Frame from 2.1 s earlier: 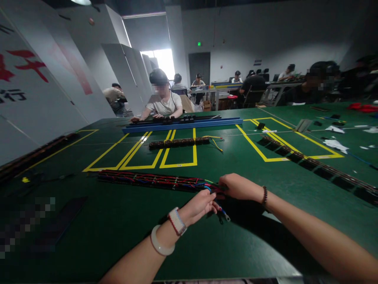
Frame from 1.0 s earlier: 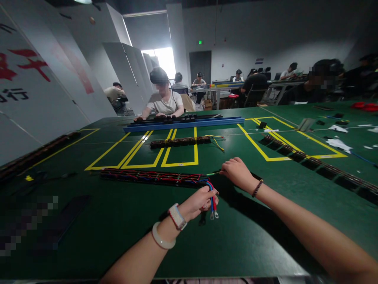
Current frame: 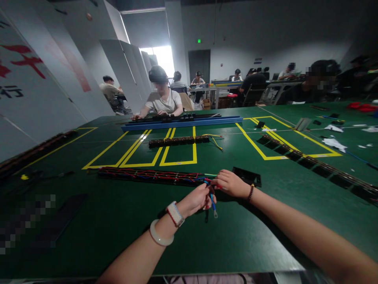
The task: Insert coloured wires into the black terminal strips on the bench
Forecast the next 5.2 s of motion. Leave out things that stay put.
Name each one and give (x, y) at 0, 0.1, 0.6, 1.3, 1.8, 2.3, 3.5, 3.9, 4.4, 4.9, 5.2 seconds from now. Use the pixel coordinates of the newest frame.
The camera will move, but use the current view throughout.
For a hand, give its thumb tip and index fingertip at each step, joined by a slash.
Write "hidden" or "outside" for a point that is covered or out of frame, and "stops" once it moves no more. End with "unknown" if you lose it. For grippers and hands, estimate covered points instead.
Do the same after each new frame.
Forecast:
black terminal strip with red and blue wires: (154, 176) (154, 176) (153, 176) (153, 176) (152, 176) (151, 175) (177, 144) stops
black terminal strip with yellow and blue wires: (314, 163) (314, 163) (314, 163) (314, 163) (314, 163) (314, 163) (314, 163) (314, 163) (312, 165) (311, 164) (292, 156)
left hand: (213, 186)/(214, 191) (213, 187)/(214, 191) (213, 188)/(213, 191) (211, 189)/(209, 198) (198, 173)/(197, 182) (190, 169)/(194, 175) (207, 182)/(210, 188) (208, 184)/(211, 190) (209, 185)/(212, 191) (218, 197)/(222, 192) (229, 217)/(236, 200)
right hand: (216, 186)/(211, 185) (212, 179)/(212, 180) (199, 170)/(201, 171) (212, 178)/(213, 177) (202, 200)/(197, 198) (194, 179)/(201, 172) (210, 146)/(209, 138) (253, 151)/(252, 146) (293, 159)/(306, 159) (291, 153)/(301, 154) (278, 145)/(287, 146)

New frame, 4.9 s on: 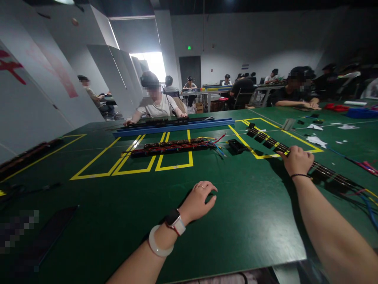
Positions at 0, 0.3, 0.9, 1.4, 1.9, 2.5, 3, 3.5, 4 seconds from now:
black terminal strip with yellow and blue wires: (297, 159) (281, 153) (172, 167) (147, 179) (137, 179) (155, 173) stops
left hand: (216, 198)/(219, 193) (227, 217)/(233, 199) (234, 239)/(241, 214) (235, 244)/(243, 224) (229, 216)/(226, 218) (204, 178)/(207, 185) (204, 178)/(209, 181) (204, 179)/(206, 183) (205, 178)/(208, 185)
right hand: (280, 151)/(289, 151) (268, 145)/(276, 145) (187, 173)/(194, 165) (146, 186)/(153, 175) (178, 171)/(179, 170) (204, 182)/(209, 181) (205, 177)/(206, 181) (204, 183)/(206, 185) (208, 171)/(217, 175)

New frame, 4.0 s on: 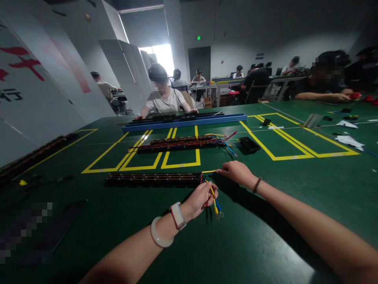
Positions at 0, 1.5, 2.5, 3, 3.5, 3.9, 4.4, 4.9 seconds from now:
left hand: (213, 181)/(216, 189) (215, 190)/(218, 191) (214, 184)/(216, 188) (212, 189)/(207, 201) (203, 183)/(200, 180) (192, 177)/(196, 176) (212, 192)/(218, 190) (208, 190)/(211, 192)
right hand: (217, 172)/(226, 176) (191, 176)/(193, 175) (216, 174)/(217, 174) (215, 171)/(218, 171) (215, 173)/(216, 172) (215, 173)/(216, 173) (215, 173)/(216, 172) (213, 179)/(217, 178)

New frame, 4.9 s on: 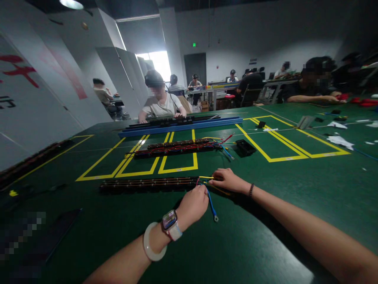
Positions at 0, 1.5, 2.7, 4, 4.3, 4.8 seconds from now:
left hand: (205, 194)/(208, 196) (206, 184)/(209, 193) (209, 185)/(211, 195) (209, 193)/(213, 198) (209, 191)/(212, 193) (206, 190)/(203, 204)
right hand: (210, 183)/(214, 182) (208, 193)/(207, 190) (214, 172)/(221, 172) (186, 182)/(189, 181) (195, 180)/(193, 174) (211, 178)/(213, 177)

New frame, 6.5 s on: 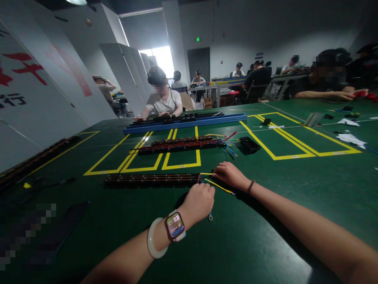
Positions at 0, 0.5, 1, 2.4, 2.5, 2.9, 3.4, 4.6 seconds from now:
left hand: (212, 197)/(212, 197) (208, 189)/(209, 189) (210, 182)/(214, 185) (209, 180)/(211, 186) (209, 180)/(211, 186) (208, 179)/(210, 185) (209, 181)/(212, 188) (205, 182)/(211, 186)
right hand: (213, 175)/(214, 175) (209, 190)/(215, 184) (209, 184)/(213, 186) (213, 193)/(216, 192) (214, 193)/(217, 194) (218, 176)/(223, 177) (215, 170)/(220, 170) (192, 171)/(192, 171)

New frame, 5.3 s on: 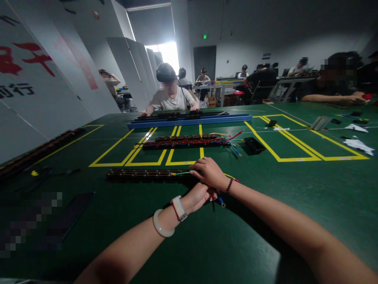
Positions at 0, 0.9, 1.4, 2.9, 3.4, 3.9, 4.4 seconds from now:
left hand: (215, 184)/(217, 187) (211, 185)/(206, 197) (203, 182)/(199, 178) (209, 189)/(208, 189) (214, 187)/(214, 186) (212, 176)/(217, 183) (211, 178)/(213, 185)
right hand: (192, 173)/(192, 170) (218, 172)/(220, 171) (218, 172)/(219, 172) (214, 182)/(217, 177) (212, 183)/(216, 182) (211, 183)/(213, 185) (213, 187)/(212, 184)

